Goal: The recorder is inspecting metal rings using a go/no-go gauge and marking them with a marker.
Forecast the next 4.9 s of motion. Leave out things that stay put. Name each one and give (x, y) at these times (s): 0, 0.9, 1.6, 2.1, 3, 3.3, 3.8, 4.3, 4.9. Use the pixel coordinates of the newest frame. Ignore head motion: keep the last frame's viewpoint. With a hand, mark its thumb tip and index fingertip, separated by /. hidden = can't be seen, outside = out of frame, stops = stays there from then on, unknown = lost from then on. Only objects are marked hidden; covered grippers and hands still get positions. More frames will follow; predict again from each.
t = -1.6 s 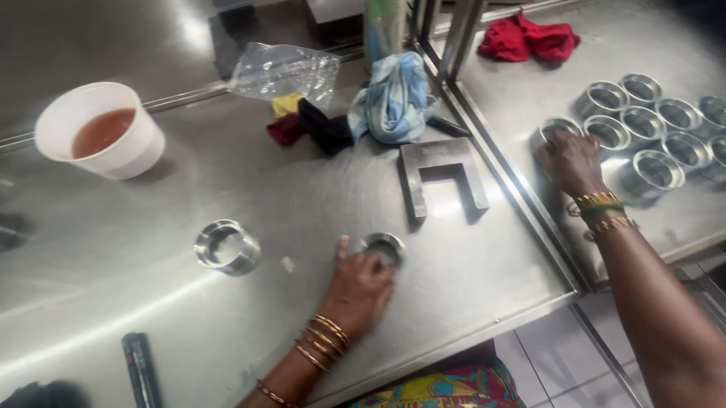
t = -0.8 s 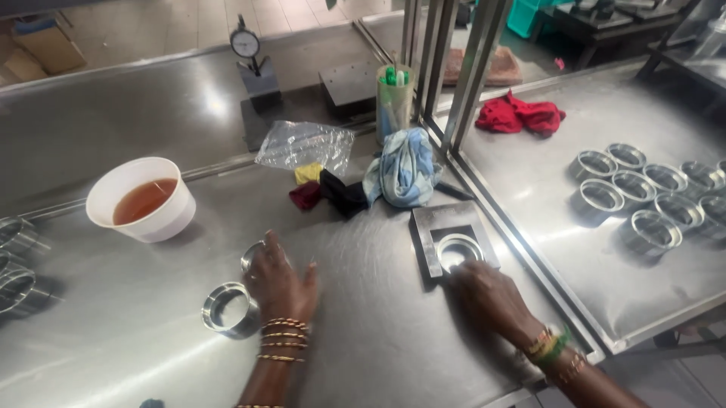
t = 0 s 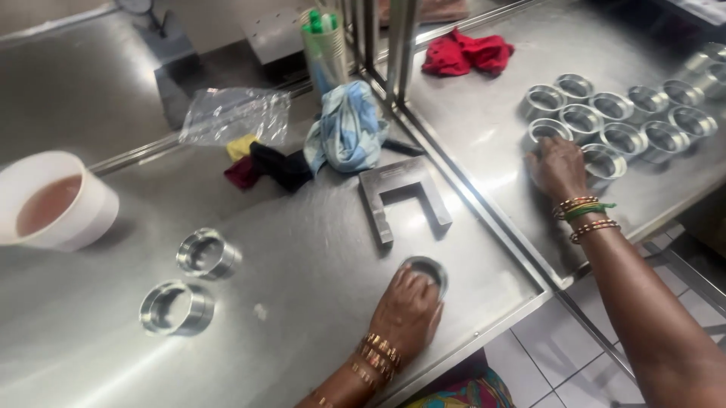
steel ring: (424, 275) (228, 272) stops
steel ring: (549, 136) (401, 209) (413, 279) (277, 225) (234, 233) stops
steel ring: (602, 164) (602, 164) (547, 182) (402, 227) (425, 239) (360, 292) (236, 334) (178, 363) (178, 363)
steel ring: (623, 141) (623, 141) (623, 141) (623, 141) (626, 145) (511, 207) (403, 215) (417, 208) (425, 206)
left hand: (439, 301)/(429, 288) (343, 249)/(323, 225) (438, 298)/(421, 286) (299, 247)/(281, 236) (448, 265)/(431, 257) (382, 320)/(374, 307) (264, 322)/(230, 309) (433, 243)/(418, 225) (434, 238)/(422, 228)
right hand: (525, 155)/(538, 142) (406, 232)/(402, 232) (544, 190)/(549, 189) (409, 254)/(405, 250) (588, 161)/(607, 145) (515, 230)/(512, 224) (403, 240)/(401, 240) (493, 169)/(501, 149) (562, 100)/(576, 89)

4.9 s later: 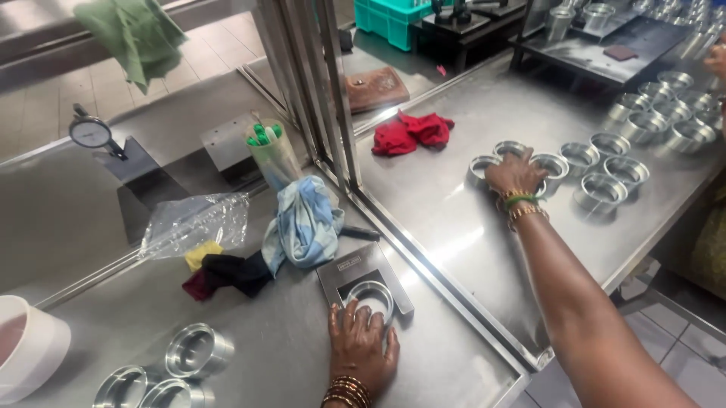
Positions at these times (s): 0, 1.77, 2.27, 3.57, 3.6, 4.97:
steel ring: (370, 303) hidden hidden outside stops
steel ring: (484, 170) (378, 310) (367, 308) outside stops
steel ring: (522, 185) (539, 262) (526, 254) (351, 316) (351, 313) outside
steel ring: (510, 152) (489, 197) (489, 197) (489, 197) (489, 197) (363, 298)
steel ring: (549, 169) (525, 232) stops
left hand: (389, 331)/(378, 320) (347, 369)/(323, 331) (402, 337)/(376, 315) (378, 350)/(359, 317) (385, 351)/(367, 317) (395, 330)/(367, 309)
right hand: (494, 173)/(505, 160) (368, 336)/(369, 331) (506, 276)/(518, 264) (401, 316)/(390, 294) (418, 298)/(409, 279) (402, 328)/(385, 320)

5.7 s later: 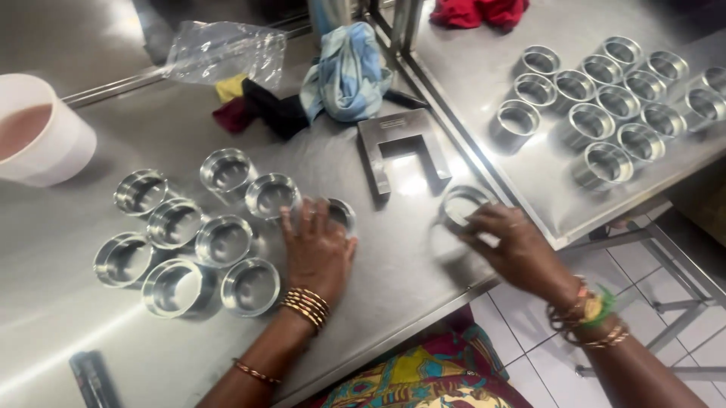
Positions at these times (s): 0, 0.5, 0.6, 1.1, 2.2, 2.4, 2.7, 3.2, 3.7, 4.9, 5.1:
steel ring: (225, 241) (200, 239) (194, 239) (187, 242) stops
steel ring: (335, 215) (266, 228) (258, 226) (242, 222) stops
steel ring: (466, 210) (412, 166) (412, 165) (413, 162) (280, 163) stops
steel ring: (516, 121) (516, 121) (516, 121) (526, 123) (411, 162) (405, 177) (411, 180) (320, 267) (221, 280) stops
steel ring: (534, 91) (534, 91) (534, 91) (534, 91) (534, 91) (543, 92) (515, 126) (423, 213) (410, 175) (311, 221) (295, 228)
steel ring: (606, 164) (606, 164) (606, 164) (606, 164) (606, 164) (606, 164) (606, 164) (606, 164) (606, 164) (412, 175) (409, 175)
left hand: (357, 243)/(338, 235) (291, 252)/(256, 239) (281, 251)/(246, 239) (438, 202)/(419, 166) (442, 205)/(424, 170) (435, 213)/(416, 196) (438, 203)/(423, 195) (349, 300)/(340, 277) (437, 200)/(423, 182) (360, 233)/(330, 201) (427, 219)/(410, 182)
right hand: (465, 238)/(464, 230) (403, 195)/(412, 197) (402, 192)/(409, 191) (506, 137)/(509, 142) (492, 123)/(501, 101) (520, 117)/(531, 98) (513, 140)/(516, 146) (421, 245)/(417, 238) (463, 193)/(453, 184) (406, 204)/(405, 196) (479, 158)/(484, 137)

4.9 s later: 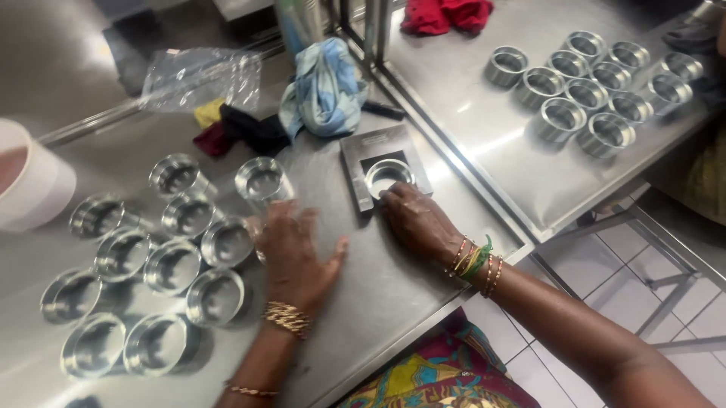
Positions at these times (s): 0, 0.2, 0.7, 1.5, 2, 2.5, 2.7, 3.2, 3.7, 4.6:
steel ring: (295, 235) (280, 244) (280, 244) (280, 244) (280, 244) (265, 221) stops
steel ring: (389, 179) (387, 180) (350, 270) (256, 278) stops
steel ring: (560, 118) (560, 118) (517, 150) (388, 183) (351, 246) (311, 253) stops
steel ring: (607, 134) (607, 134) (607, 134) (607, 134) (483, 198) (388, 182) (384, 187) (395, 265) (264, 325) (255, 337)
steel ring: (585, 94) (585, 94) (585, 94) (585, 94) (585, 94) (585, 94) (585, 94) (573, 117) (397, 210) (393, 281)
left hand: (345, 242)/(312, 213) (409, 221)/(389, 186) (376, 293)/(361, 279) (417, 210)/(398, 192) (372, 271)/(345, 258) (333, 275)/(305, 252) (384, 228)/(359, 200) (410, 301)/(401, 286) (304, 347)/(279, 340) (408, 314)/(405, 300)
right hand: (388, 208)/(386, 201) (452, 157)/(454, 136) (511, 170)/(511, 168) (491, 154)/(505, 131) (490, 221)/(483, 214) (380, 210)/(384, 210) (405, 193)/(403, 178) (550, 127)/(558, 123) (401, 240)/(397, 238) (505, 113)/(529, 89)

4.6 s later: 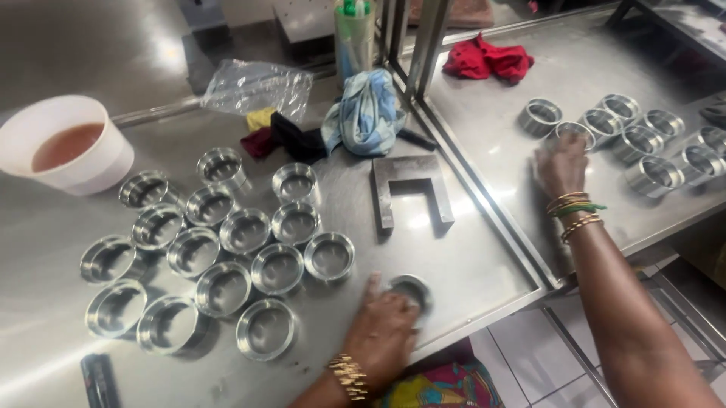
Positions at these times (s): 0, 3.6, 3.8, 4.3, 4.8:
steel ring: (571, 139) hidden hidden hidden (405, 283)
right hand: (534, 154)/(560, 134) (541, 230)/(542, 244) (542, 231)/(542, 246) (551, 231)/(549, 247) (531, 249)/(537, 256)

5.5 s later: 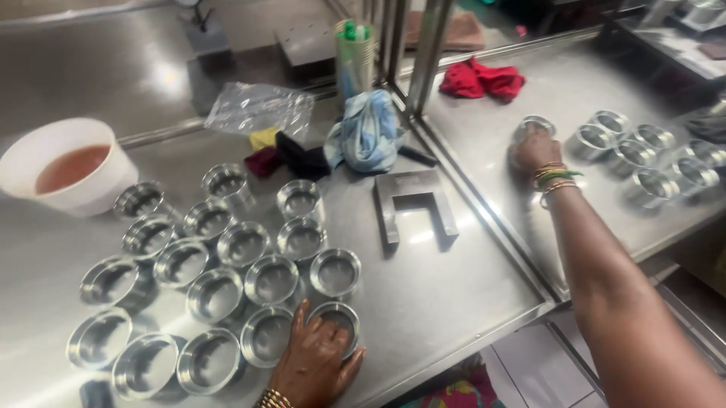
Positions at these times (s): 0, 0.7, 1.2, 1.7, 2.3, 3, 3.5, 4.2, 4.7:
steel ring: (299, 199) (299, 199) (299, 199) (299, 199) (299, 199) (290, 175) (282, 183) stops
steel ring: (302, 238) (302, 238) (302, 238) (302, 238) (302, 238) (297, 211) (296, 212) (296, 221) (303, 226)
steel ring: (334, 326) (317, 328) (313, 329) (306, 326) stops
steel ring: (535, 130) (432, 249) (417, 222) (386, 283) stops
left hand: (359, 352)/(341, 338) (344, 349)/(329, 320) (340, 347)/(327, 305) (307, 319)/(289, 301) (252, 251)/(228, 221) stops
right hand: (512, 144)/(531, 122) (437, 288)/(432, 283) (410, 251)/(411, 250) (387, 304)/(374, 285) (328, 262)/(291, 236) (301, 218)/(299, 186) (306, 209)/(328, 180) (304, 243)/(294, 212) (337, 223)/(299, 222)

